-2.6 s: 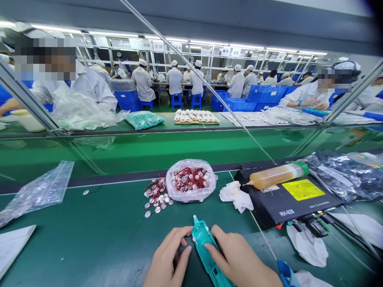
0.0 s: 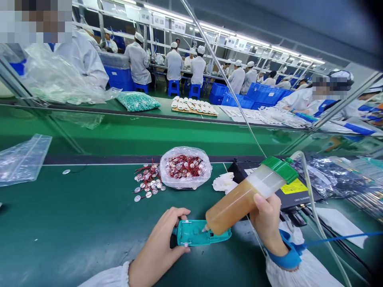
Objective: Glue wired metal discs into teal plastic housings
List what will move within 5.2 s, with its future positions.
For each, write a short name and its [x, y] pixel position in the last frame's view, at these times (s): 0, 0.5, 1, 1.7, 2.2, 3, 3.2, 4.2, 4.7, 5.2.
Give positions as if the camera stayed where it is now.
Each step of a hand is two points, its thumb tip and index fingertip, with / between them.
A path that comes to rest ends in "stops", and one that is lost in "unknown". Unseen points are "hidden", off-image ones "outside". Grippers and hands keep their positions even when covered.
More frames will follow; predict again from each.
teal plastic housing: [202, 234] [203, 233] [202, 231] [201, 231] [201, 231] [202, 231] [206, 235] [212, 245] stops
glue syringe with green cap: [250, 195] [266, 189] [281, 184] [303, 176] [305, 177] [294, 181] [293, 191] [256, 205] [263, 211] [270, 215]
left hand: [180, 246]/[192, 217] [179, 245]/[191, 218] [179, 239]/[190, 215] [179, 236]/[188, 214] [180, 237]/[188, 214] [181, 244]/[191, 214] [187, 251]/[194, 216] [198, 261]/[200, 229] stops
right hand: [248, 193]/[247, 190] [267, 189]/[266, 187] unknown

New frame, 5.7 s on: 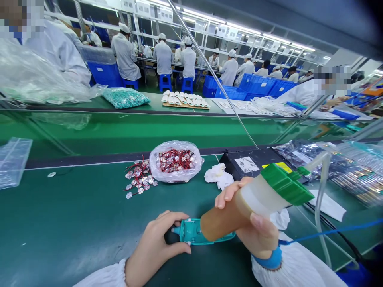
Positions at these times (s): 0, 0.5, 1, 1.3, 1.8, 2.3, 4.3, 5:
glue syringe with green cap: [254, 201] [251, 205] [252, 193] [252, 194] [247, 191] [253, 194] [252, 227] [251, 213]
right hand: [254, 215]/[242, 186] [254, 215]/[242, 187] [254, 204]/[241, 181] [255, 205]/[243, 180] [252, 196]/[242, 177] [255, 201]/[247, 178] [254, 246]/[246, 203] [250, 225]/[242, 191]

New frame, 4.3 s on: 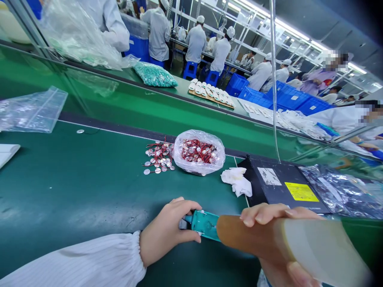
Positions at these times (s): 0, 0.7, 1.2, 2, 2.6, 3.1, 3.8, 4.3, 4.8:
glue syringe with green cap: [299, 243] [298, 227] [303, 237] [299, 222] [305, 218] [312, 216] [313, 221] [336, 224] [325, 199]
left hand: [202, 243]/[201, 215] [199, 242]/[202, 216] [200, 243]/[202, 216] [200, 243]/[203, 215] [198, 241]/[203, 214] [199, 241]/[204, 214] [200, 240]/[203, 213] [200, 239]/[203, 214] [197, 233]/[203, 210]
right hand: [304, 265]/[291, 215] [298, 241]/[284, 200] [305, 243]/[291, 209] [301, 239]/[285, 199] [302, 239]/[290, 200] [310, 234]/[289, 197] [310, 238]/[296, 197] outside/[347, 203] unknown

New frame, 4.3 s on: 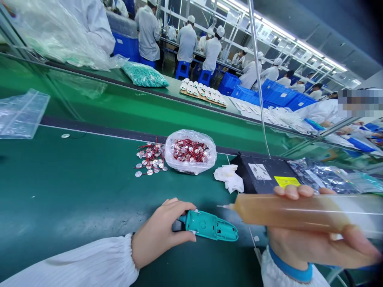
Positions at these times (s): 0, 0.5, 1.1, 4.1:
glue syringe with green cap: [311, 213] [303, 192] [298, 178] [275, 169]
left hand: [194, 238]/[197, 214] [191, 232]/[197, 209] [188, 224]/[199, 207] [209, 256]/[205, 264]

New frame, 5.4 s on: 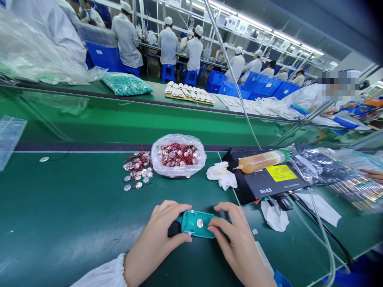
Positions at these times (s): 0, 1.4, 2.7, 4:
teal plastic housing: [203, 225] [203, 225] [204, 223] [211, 234]
wired metal disc: [200, 223] [201, 223] [200, 222] [204, 232]
crumpled white tissue: [275, 215] [275, 215] [275, 215] [256, 223]
right hand: [215, 225]/[210, 228] [214, 227]/[211, 229] [213, 233]/[202, 226] [260, 225]/[258, 229]

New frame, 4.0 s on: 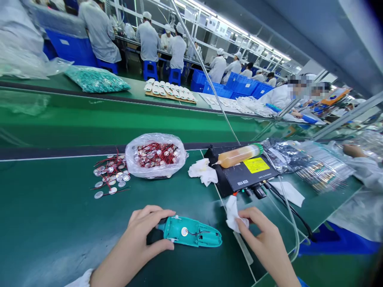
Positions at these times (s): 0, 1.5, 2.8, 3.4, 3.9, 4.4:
teal plastic housing: [191, 233] [191, 236] [190, 235] [189, 242] [188, 249] [189, 263]
wired metal disc: [185, 232] [185, 234] [184, 234] [183, 239] [181, 243] [185, 256]
crumpled white tissue: [235, 215] [209, 185] stops
folded white tissue: [288, 192] [288, 192] [288, 192] [288, 192] [305, 206] [191, 235]
right hand: [237, 216]/[236, 221] [247, 215]/[244, 217] [216, 211]/[208, 206] [295, 194]/[290, 196] [305, 204]/[312, 217] [198, 248]/[200, 257]

